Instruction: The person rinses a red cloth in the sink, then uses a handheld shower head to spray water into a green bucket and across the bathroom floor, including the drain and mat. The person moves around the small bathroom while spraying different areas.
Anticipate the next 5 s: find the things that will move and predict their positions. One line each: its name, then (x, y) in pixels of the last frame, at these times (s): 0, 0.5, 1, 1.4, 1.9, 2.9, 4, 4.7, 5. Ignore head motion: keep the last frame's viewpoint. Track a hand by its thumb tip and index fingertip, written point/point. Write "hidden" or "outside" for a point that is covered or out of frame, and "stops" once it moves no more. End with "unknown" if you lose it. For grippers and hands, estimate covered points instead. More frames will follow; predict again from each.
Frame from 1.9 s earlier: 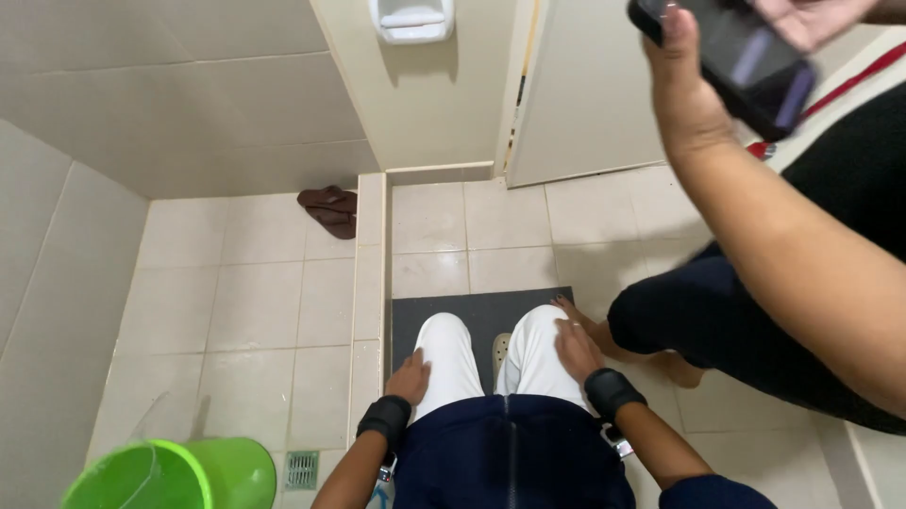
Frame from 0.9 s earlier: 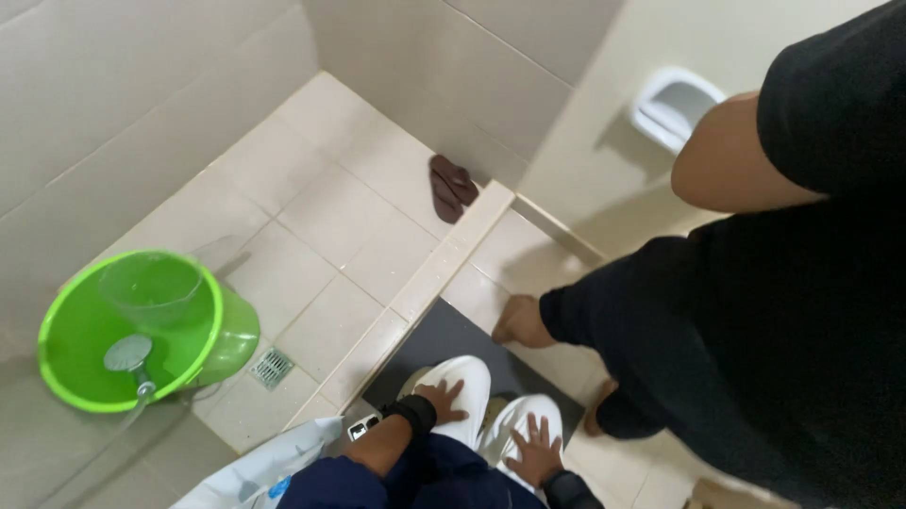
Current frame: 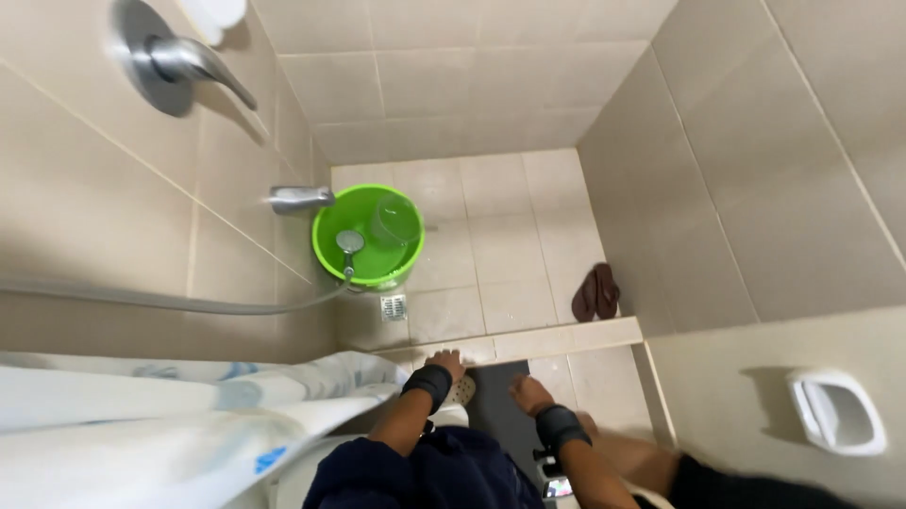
left hand: (463, 367)/(455, 357) (437, 306)/(430, 284) (441, 272)/(431, 259) (447, 272)/(434, 266) (439, 308)/(424, 307) (397, 467)/(402, 475) outside outside outside
right hand: (509, 388)/(512, 381) (457, 311)/(460, 292) (457, 261)/(448, 245) (462, 274)/(448, 261) (449, 298)/(433, 289) (395, 419)/(390, 417) outside outside outside

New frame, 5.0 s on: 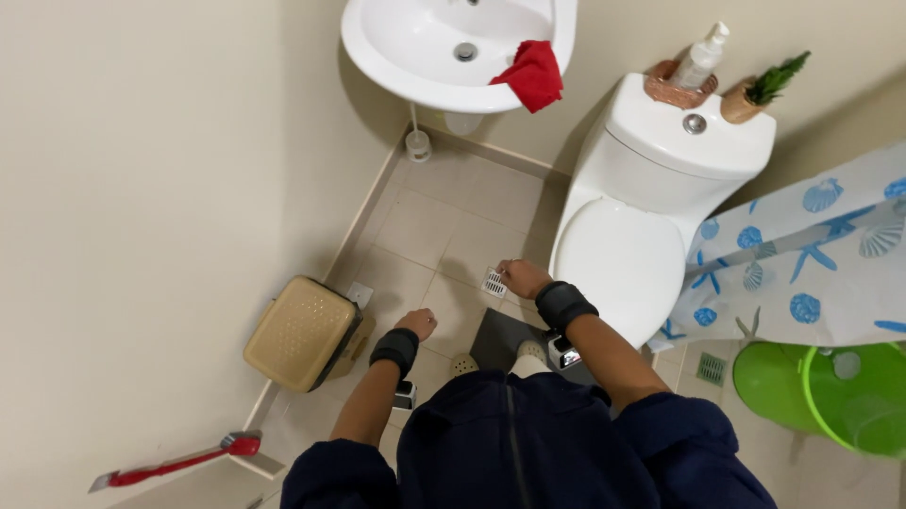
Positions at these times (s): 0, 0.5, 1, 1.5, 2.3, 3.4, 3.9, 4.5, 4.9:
red cloth: (532, 76) (532, 76) (532, 76) (510, 30) (519, 8) outside outside (595, 0) (595, 0)
left hand: (436, 321)/(432, 319) (443, 276)/(437, 274) (484, 136)/(478, 125) (506, 114)/(494, 84) (518, 78)/(512, 43) (534, 72)/(528, 56) (551, 53)/(542, 50) (658, 180)/(649, 176) (681, 302)/(678, 297)
right hand: (501, 275)/(500, 271) (519, 175)/(514, 171) (526, 71)/(520, 30) (519, 75)/(511, 46) (535, 75)/(520, 50) (545, 50)/(542, 28) (595, 59)/(599, 42) (673, 200)/(676, 206) (693, 337)/(694, 340)

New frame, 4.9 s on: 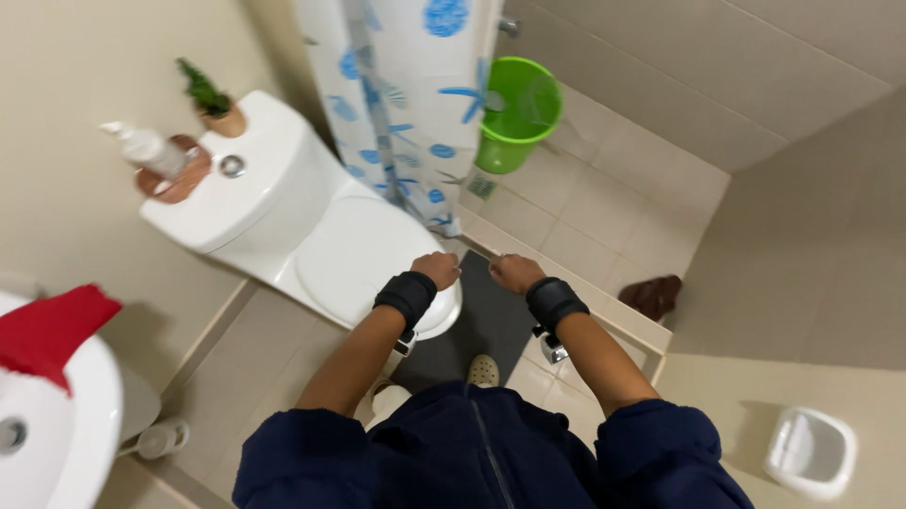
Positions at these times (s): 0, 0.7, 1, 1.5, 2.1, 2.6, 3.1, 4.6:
handheld shower head with hose: (494, 102) (494, 102) (494, 102) (494, 102) (494, 102) (494, 102) (494, 102) (523, 119)
left hand: (458, 270)/(452, 266) (595, 245)/(590, 244) (619, 193)/(614, 194) (625, 144)/(620, 148) (571, 127)/(566, 131) (518, 45)/(507, 33) (491, 17)/(479, 1) (570, 4)/(577, 1)
right hand: (492, 271)/(495, 268) (612, 264)/(611, 265) (631, 205)/(632, 206) (682, 141)/(678, 143) (631, 107)/(629, 112) (586, 87)/(584, 89) (584, 78)/(581, 81) (575, 29)/(577, 23)

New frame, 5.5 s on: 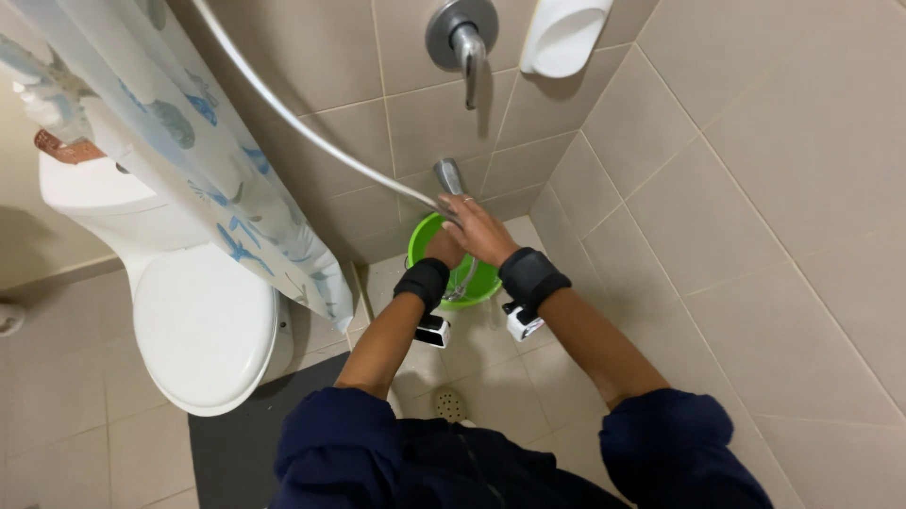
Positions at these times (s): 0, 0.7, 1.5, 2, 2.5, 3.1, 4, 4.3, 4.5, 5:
handheld shower head with hose: (462, 283) (491, 289) (468, 231) (470, 255) (424, 254) (384, 323) (378, 397) (385, 342) (370, 330) (374, 338)
left hand: (469, 238)/(467, 231) (503, 237)/(500, 233) (495, 220)/(481, 216) (467, 221)/(466, 229) (435, 248)/(424, 259) (386, 353)/(375, 358) (380, 370)/(369, 374) (372, 368)/(359, 367) (365, 356)/(361, 366) (368, 372)/(354, 374)
right hand: (446, 226)/(442, 194) (500, 252)/(501, 238) (479, 200)/(483, 192) (469, 209)/(463, 194) (458, 262)/(434, 245) (389, 351)/(386, 346) (352, 384)/(347, 382) (383, 367)/(355, 359) (391, 366)/(359, 359) (383, 373)/(368, 375)

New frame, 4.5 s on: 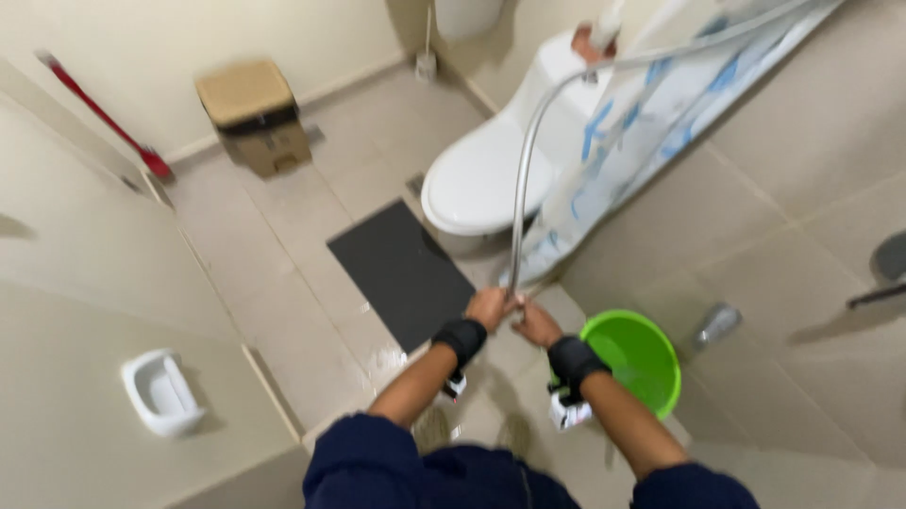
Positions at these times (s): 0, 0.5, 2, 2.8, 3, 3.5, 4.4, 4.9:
handheld shower head with hose: (510, 305) (504, 313) (397, 338) (402, 334) (421, 331) (497, 334) (560, 345) (560, 335)
left hand: (523, 299)/(509, 299) (522, 303)/(510, 294) (423, 338)/(396, 312) (431, 310)/(419, 309) (451, 309)/(437, 307) (524, 317)/(509, 313) (575, 332)/(561, 337) (575, 324)/(560, 330)
right hand: (511, 326)/(509, 298) (499, 322)/(493, 310) (414, 317)/(407, 315) (469, 315)/(470, 294) (491, 319)/(492, 296) (588, 345)/(589, 322) (835, 381)/(854, 369) (877, 329)/(880, 323)

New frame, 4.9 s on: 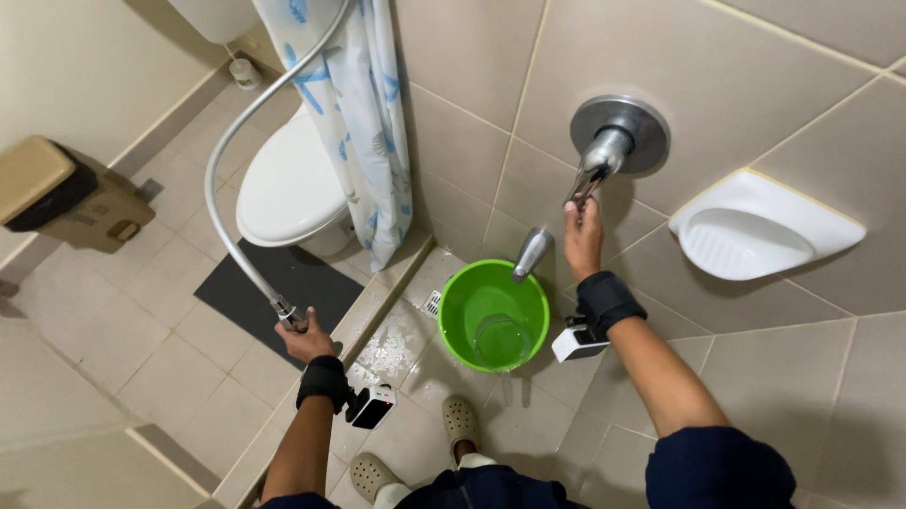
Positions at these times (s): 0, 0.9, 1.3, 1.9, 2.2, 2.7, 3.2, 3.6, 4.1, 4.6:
handheld shower head with hose: (296, 324) (248, 378) (245, 384) (242, 386) (240, 383) (230, 384) (226, 391) (229, 396) (230, 391) (234, 388)
chrome faucet lever: (590, 178) (596, 166) (598, 171) (602, 170) (604, 175) (614, 173) (610, 175) (614, 170) stops
left hand: (312, 306)/(296, 318) (262, 337)/(250, 348) (261, 341)/(250, 352) (260, 345)/(248, 355) (257, 340)/(243, 352) (246, 342)/(233, 356) (244, 347)/(229, 359) (246, 350)/(230, 360) (247, 347)/(233, 358) (252, 347)/(238, 356)
right hand: (570, 204)/(578, 195) (562, 190)/(570, 188) (565, 193)/(571, 196) (569, 191)/(577, 194) (572, 196)/(580, 193) (580, 192)/(589, 188) (579, 192)/(586, 190) (583, 187)/(589, 186) stops

